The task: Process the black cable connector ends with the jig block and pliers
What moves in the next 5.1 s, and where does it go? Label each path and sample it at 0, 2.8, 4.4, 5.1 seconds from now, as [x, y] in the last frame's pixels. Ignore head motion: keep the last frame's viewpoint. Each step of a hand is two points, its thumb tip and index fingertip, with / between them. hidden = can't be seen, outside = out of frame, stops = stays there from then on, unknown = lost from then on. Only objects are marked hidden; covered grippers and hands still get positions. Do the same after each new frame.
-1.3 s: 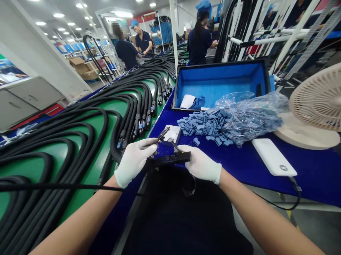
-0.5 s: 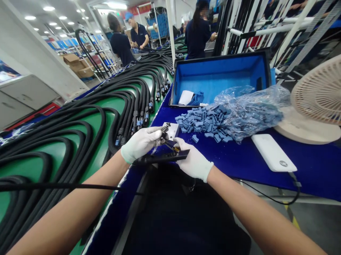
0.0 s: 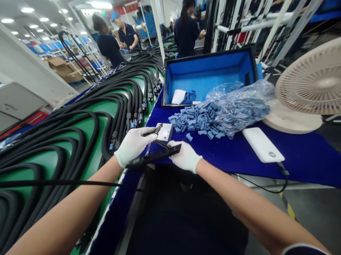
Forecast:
black cable with connector end: hidden hidden outside [154, 178]

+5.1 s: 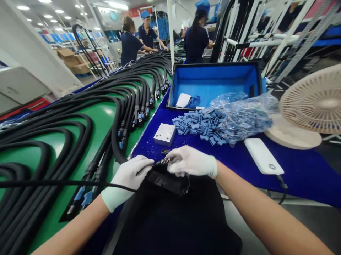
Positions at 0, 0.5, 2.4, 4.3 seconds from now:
yellow-handled pliers: [167, 152] [176, 149] [180, 145] [194, 152]
black cable with connector end: [155, 176] [151, 163] [163, 151] [131, 101]
left hand: [149, 168]/[156, 165] [155, 146]/[157, 142] [174, 129]/[176, 125] [152, 108]/[151, 108]
right hand: [171, 173]/[166, 166] [183, 159]/[183, 158] [189, 154]/[184, 147] [202, 134]/[205, 134]

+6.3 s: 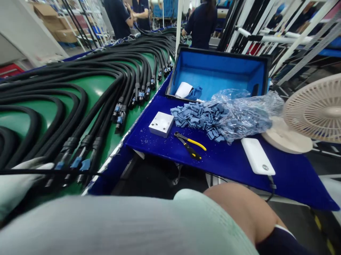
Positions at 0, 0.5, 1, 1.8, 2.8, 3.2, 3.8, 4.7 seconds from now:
yellow-handled pliers: [190, 145] [190, 145] [190, 145] [190, 145] [169, 136] [162, 134] [162, 135] [173, 146]
black cable with connector end: hidden hidden [19, 194] [42, 139] [146, 147] [147, 146] [144, 148] [154, 141]

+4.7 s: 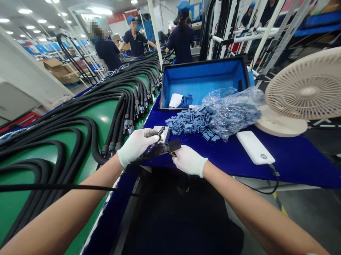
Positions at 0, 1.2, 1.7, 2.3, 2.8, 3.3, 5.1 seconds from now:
yellow-handled pliers: [172, 153] [185, 148] [185, 148] [185, 148] [185, 148] [185, 148] hidden
black cable with connector end: [150, 152] [152, 162] [138, 153] [128, 101] [139, 104] [138, 105] [79, 186]
small blue plastic clip: hidden hidden hidden [212, 144] [182, 131] [148, 125] [71, 201]
left hand: [161, 136]/[162, 135] [166, 157]/[171, 130] [143, 141]/[146, 141] [144, 105]/[142, 104] [152, 113]/[151, 112] [150, 113]/[150, 111] [141, 170]/[144, 167]
right hand: [175, 154]/[174, 155] [172, 163]/[170, 147] [175, 166]/[177, 159] [210, 145]/[210, 139] [182, 134]/[181, 132] [148, 130]/[153, 132] unknown

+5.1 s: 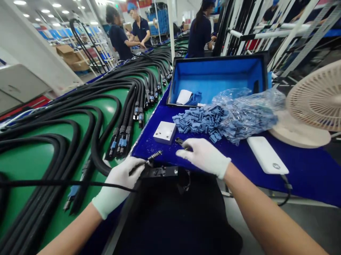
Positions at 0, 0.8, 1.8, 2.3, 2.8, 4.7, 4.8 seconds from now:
yellow-handled pliers: hidden [172, 153] [174, 150] [174, 149] [185, 149] [183, 154] [183, 154]
black cable with connector end: [145, 172] [152, 149] [153, 150] [150, 149] [158, 148] hidden hidden
left hand: [144, 167]/[148, 163] [153, 141]/[157, 138] [164, 128]/[169, 126] [167, 133]/[171, 127] [169, 129]/[171, 127] unknown

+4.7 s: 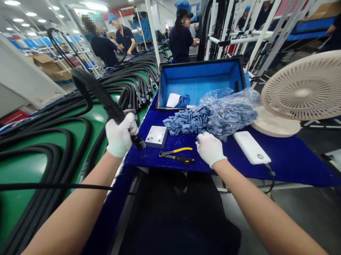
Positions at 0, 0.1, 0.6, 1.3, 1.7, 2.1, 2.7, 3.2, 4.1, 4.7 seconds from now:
yellow-handled pliers: [177, 154] [177, 154] [177, 154] [177, 154] [177, 154] [177, 154] [177, 154] [170, 154] [165, 151] [161, 149]
black cable with connector end: hidden hidden [135, 106] [128, 107] [60, 149] [62, 194] stops
black cable with connector end: hidden hidden hidden hidden hidden [17, 247] [24, 178] [136, 175] [143, 167] [142, 158]
small blue plastic clip: [198, 139] [197, 140] [172, 135] [141, 127] [80, 164] [68, 202] [68, 202] [68, 202] [68, 202] hidden
right hand: [199, 141]/[200, 141] [198, 142]/[198, 141] [172, 139]/[170, 135] [142, 131]/[149, 134] [145, 135]/[148, 137] [148, 137]/[149, 138] [78, 225]/[75, 191] [173, 163]/[173, 156] unknown

